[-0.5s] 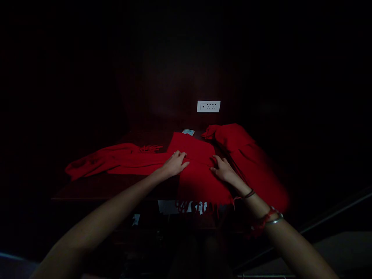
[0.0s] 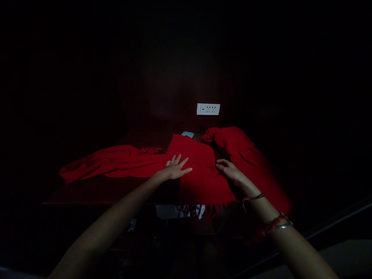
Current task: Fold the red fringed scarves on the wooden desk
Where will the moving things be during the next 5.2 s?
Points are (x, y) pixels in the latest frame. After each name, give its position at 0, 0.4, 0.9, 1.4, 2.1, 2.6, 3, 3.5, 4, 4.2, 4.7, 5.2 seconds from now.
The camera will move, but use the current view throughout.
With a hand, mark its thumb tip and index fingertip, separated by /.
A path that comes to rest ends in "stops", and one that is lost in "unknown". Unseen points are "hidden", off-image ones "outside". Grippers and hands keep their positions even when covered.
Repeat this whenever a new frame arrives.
red fringed scarf: (192, 165) (191, 166) (186, 164) (183, 165) (182, 165) (181, 161) (178, 158) (181, 159) (176, 154) (176, 155) (186, 167) (181, 166)
left hand: (191, 166)/(188, 157) (189, 166)/(188, 157) (174, 165)/(174, 160) (173, 178)/(171, 158) (171, 180)/(168, 158) (171, 165)/(165, 156) (171, 169)/(165, 157) (171, 170)/(165, 157) (170, 170)/(165, 157) (172, 171)/(173, 158) (174, 182)/(180, 184) (186, 173)/(184, 161)
right hand: (215, 167)/(214, 162) (218, 165)/(217, 156) (200, 167)/(197, 157) (193, 174)/(191, 162) (179, 162)/(181, 152) (172, 148)/(166, 151) (171, 146)/(167, 148) (174, 143)/(172, 144) (176, 159)/(174, 148) (189, 175)/(185, 161) (223, 171)/(212, 164) (197, 173)/(197, 163)

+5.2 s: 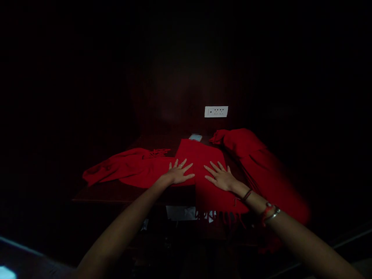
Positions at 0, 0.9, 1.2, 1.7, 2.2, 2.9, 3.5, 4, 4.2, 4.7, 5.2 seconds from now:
red fringed scarf: (196, 168) (196, 168) (196, 168) (196, 168) (196, 168) (191, 168) (185, 167) (174, 167) (173, 163) (204, 169) (200, 168)
left hand: (195, 176)/(192, 164) (180, 174)/(175, 162) (179, 182)/(175, 168) (170, 176)/(167, 162) (165, 175)/(165, 164) unknown
right hand: (206, 176)/(206, 165) (187, 166)/(189, 157) (186, 167)/(189, 159) (183, 167)/(187, 157) unknown

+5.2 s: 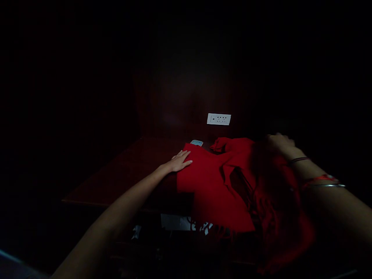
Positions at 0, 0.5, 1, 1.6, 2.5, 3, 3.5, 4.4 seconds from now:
red fringed scarf: (201, 176) (198, 175) (184, 173) (185, 174) (185, 175) (184, 174) (186, 172) (181, 177)
left hand: (192, 162)/(190, 152) (179, 171)/(181, 161) (175, 185)/(181, 177) (170, 184)/(175, 187) (166, 181)/(174, 183) (171, 164)/(172, 158) (166, 161)/(168, 157) (164, 160)/(168, 156)

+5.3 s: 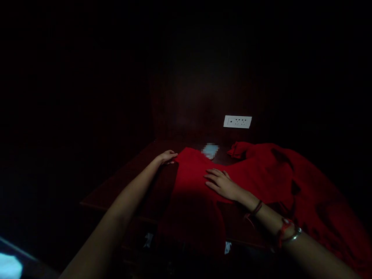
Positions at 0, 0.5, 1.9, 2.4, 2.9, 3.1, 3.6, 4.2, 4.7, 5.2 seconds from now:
left hand: (175, 157)/(176, 154) (172, 160)/(180, 155) (170, 159)/(179, 155) (170, 157)/(167, 156) (177, 155)/(178, 156) (179, 157)/(177, 155) (180, 159)/(175, 154) (179, 159)/(173, 153) (179, 162)/(177, 157) (180, 162)/(176, 157)

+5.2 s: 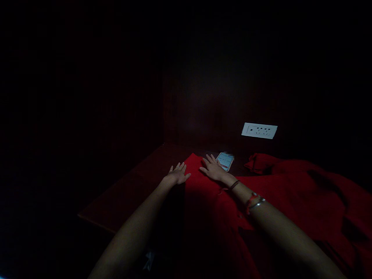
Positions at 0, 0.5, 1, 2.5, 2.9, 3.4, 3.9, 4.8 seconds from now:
red fringed scarf: (209, 195) (215, 198) (218, 203) (223, 211) (227, 214) (223, 210) (216, 203) (218, 208)
left hand: (191, 173)/(186, 166) (211, 188)/(209, 174) (216, 196)/(219, 177) (195, 229)/(210, 241) (220, 212)/(226, 201) (224, 207)/(227, 196) (210, 185)/(210, 175) (204, 218)/(209, 195)
right hand: (200, 167)/(203, 159) (245, 185)/(247, 179) (262, 199)/(255, 185) (266, 246)/(251, 240) (256, 238)/(239, 217) (244, 214)/(238, 195) (257, 184)/(257, 184) (228, 206)/(228, 187)

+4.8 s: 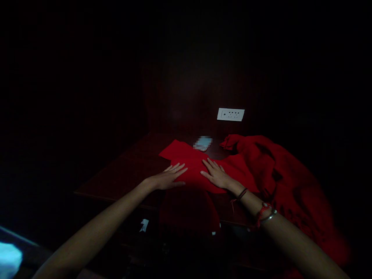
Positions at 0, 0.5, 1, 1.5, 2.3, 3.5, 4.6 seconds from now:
red fringed scarf: (195, 175) (193, 173) (195, 171) (197, 172) (196, 173) hidden (272, 144)
left hand: (183, 182)/(188, 167) (182, 185)/(185, 167) (188, 171)/(188, 159) unknown
right hand: (202, 172)/(204, 160) (217, 159)/(217, 161) (214, 161)/(212, 157) (206, 168)/(211, 161) (204, 160)/(210, 157) unknown

